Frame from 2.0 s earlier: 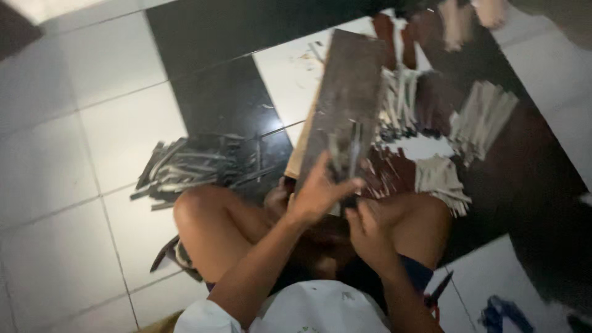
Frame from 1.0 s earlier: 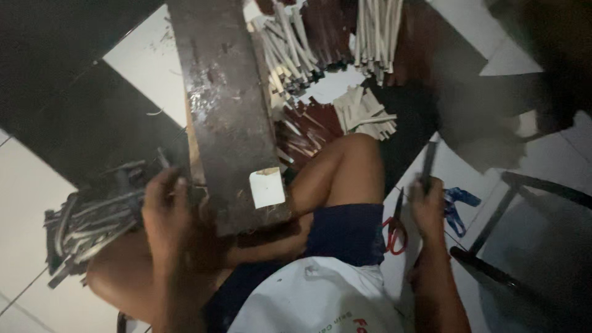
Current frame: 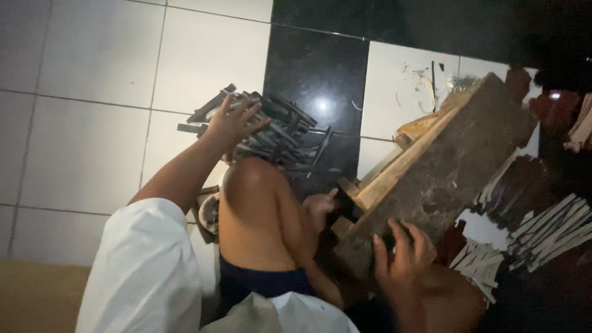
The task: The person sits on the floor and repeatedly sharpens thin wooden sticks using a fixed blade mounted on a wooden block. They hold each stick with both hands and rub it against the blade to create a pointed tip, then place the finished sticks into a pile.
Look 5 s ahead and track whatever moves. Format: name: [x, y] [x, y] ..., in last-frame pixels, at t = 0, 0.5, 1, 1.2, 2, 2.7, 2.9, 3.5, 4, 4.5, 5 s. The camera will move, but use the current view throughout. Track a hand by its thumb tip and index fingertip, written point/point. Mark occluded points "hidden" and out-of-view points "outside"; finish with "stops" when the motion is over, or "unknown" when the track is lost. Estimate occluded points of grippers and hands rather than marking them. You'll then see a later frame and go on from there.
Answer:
large bundle of dark strips: [264, 128] [266, 125] [275, 123] [287, 116] [555, 183] [457, 182] [459, 185] [454, 174] [453, 172] [469, 170] [450, 169]
left hand: [228, 171]/[269, 121] [254, 153]/[277, 112] [266, 134]/[274, 107] [256, 126]/[287, 82] [475, 156]/[536, 133] [409, 179]/[467, 162] [418, 192]/[478, 170] [427, 176]/[486, 163] [415, 200]/[484, 174] [424, 150]/[426, 95] [424, 127]/[408, 110]
right hand: [379, 237]/[394, 223] [382, 237]/[394, 225] [384, 236]/[393, 224] [385, 232]/[400, 216] [471, 251]/[487, 247] [501, 201]/[498, 193] [506, 186]/[500, 180] [502, 159]/[500, 149] [493, 147]/[495, 140] [539, 196]/[543, 183] [496, 209]/[505, 204]

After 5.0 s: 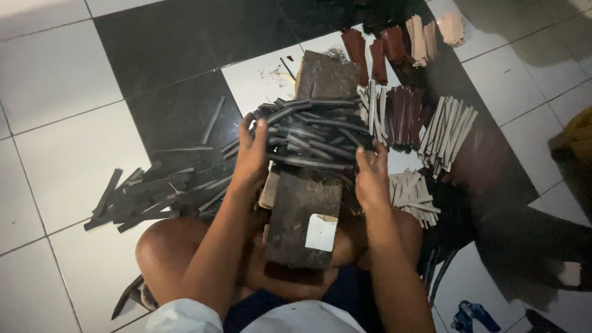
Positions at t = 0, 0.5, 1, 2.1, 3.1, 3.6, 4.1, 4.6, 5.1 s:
left hand: [262, 117]/[253, 109] [244, 146]/[228, 134] [321, 225]/[323, 214] [320, 221]/[320, 210] [317, 222]/[319, 213] [311, 224]/[312, 212] [311, 232]/[314, 217] [287, 220]/[280, 203] [270, 217]/[267, 207]
right hand: [361, 145]/[373, 136] [386, 175]/[393, 165] [384, 197]/[389, 192] [317, 218]/[318, 215] [334, 201]/[343, 191] [348, 197]/[354, 183] [372, 181]/[363, 181] [351, 220]/[350, 220] [360, 188]/[362, 180]

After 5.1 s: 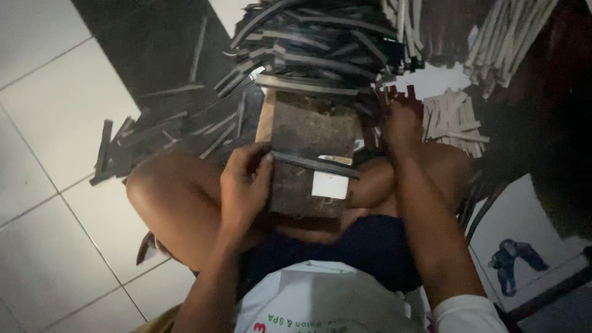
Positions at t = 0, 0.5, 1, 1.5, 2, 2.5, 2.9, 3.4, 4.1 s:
dark gray strip: [310, 164] [308, 170] [293, 168] [290, 170] hidden hidden hidden hidden hidden
reddish-brown strip: [392, 100] [348, 154] [296, 164] [292, 166] [294, 170] stops
left hand: [269, 157]/[264, 144] [269, 162]/[268, 151] [271, 163]/[274, 154] [273, 163]/[269, 153] [274, 169]/[272, 156] [285, 193]/[281, 168] [310, 219]/[296, 173] [293, 201]/[293, 172] [316, 217]/[305, 174]
right hand: [386, 115]/[390, 104] [362, 162]/[359, 154] [314, 167]/[316, 164] [312, 171]/[312, 167] [318, 173]/[323, 166] [326, 178]/[330, 170] [312, 174]/[319, 166] [332, 178]/[336, 170] [337, 177]/[341, 174]

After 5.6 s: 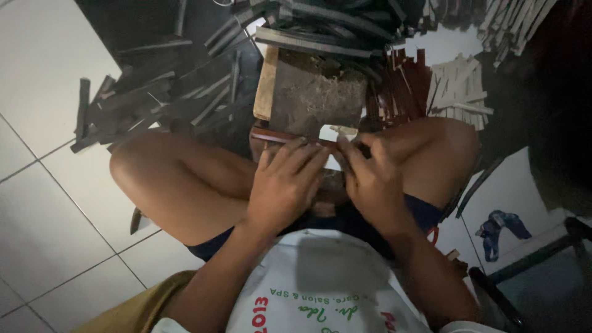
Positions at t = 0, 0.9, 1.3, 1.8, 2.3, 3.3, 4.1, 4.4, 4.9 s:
small bunch of black strips: [470, 185] [470, 185] [485, 176] [495, 211] stops
reddish-brown strip: [301, 141] [319, 194] [301, 187] [296, 183] [344, 179] hidden hidden hidden hidden
dark gray strip: hidden hidden hidden hidden hidden [324, 50] [322, 47] [325, 105] [305, 146]
reddish-brown strip: hidden hidden hidden hidden hidden [421, 70] [446, 50] [407, 88] [331, 137]
left hand: [315, 175]/[322, 151] [288, 155]/[286, 155] [278, 143]/[278, 150] [272, 142]/[271, 140] [329, 145]/[327, 140] [303, 123]/[302, 113] [287, 63]/[298, 35] [295, 133]/[306, 106] [279, 156]/[284, 135]
right hand: [346, 165]/[345, 139] [347, 228]/[349, 219] [476, 178]/[497, 175] [479, 201]/[500, 199] [476, 180]/[478, 183] [422, 77]/[426, 72] [443, 41]/[448, 36] [411, 91]/[411, 76] [325, 144]/[326, 141]

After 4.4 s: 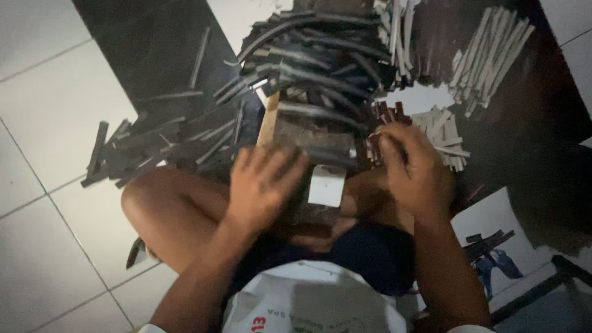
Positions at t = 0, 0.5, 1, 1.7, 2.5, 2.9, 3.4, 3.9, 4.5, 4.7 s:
dark gray strip: [316, 153] [300, 187] [279, 177] hidden hidden hidden hidden hidden hidden hidden
reddish-brown strip: [384, 141] [323, 180] [278, 175] [280, 175] [298, 184] [298, 185] [305, 186] [305, 187] [306, 190] [308, 190]
left hand: [291, 177]/[300, 154] [277, 196]/[282, 178] [263, 172]/[263, 166] [272, 172]/[267, 166] [276, 193]/[282, 177] [291, 207]/[290, 181] [317, 231]/[301, 184] [326, 228]/[313, 189] [335, 223]/[332, 196] [337, 222]/[332, 195]
right hand: [387, 143]/[386, 131] [317, 186]/[318, 182] [288, 177]/[293, 173] [283, 175]/[288, 170] [312, 185]/[318, 185] [311, 183]/[320, 181] [333, 194]/[340, 191] [334, 193]/[337, 190] [349, 199]/[348, 195] [352, 202]/[352, 197]

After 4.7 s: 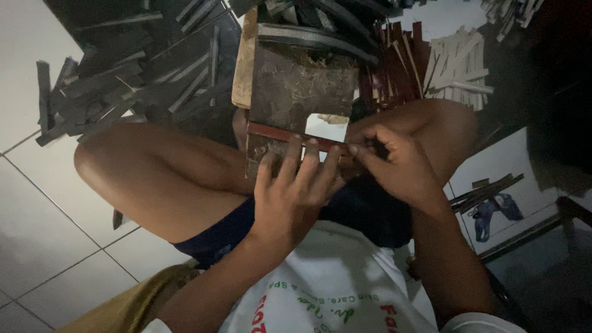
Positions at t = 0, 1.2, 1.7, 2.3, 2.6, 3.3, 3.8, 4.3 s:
reddish-brown strip: [303, 140] [312, 123] [324, 164] [429, 223] [500, 187] hidden hidden hidden
left hand: [339, 178]/[334, 147] [338, 184]/[327, 156] [292, 133]/[298, 139] [321, 175]/[320, 146] [286, 149]/[287, 142] [271, 127]/[274, 115] [243, 69]/[238, 29] [262, 42]/[264, 7]
right hand: [356, 152]/[357, 145] [366, 154]/[355, 150] [359, 194]/[357, 194] [405, 200]/[403, 191] [493, 193]/[489, 192] outside [385, 49]/[394, 38] [378, 33]/[382, 38]

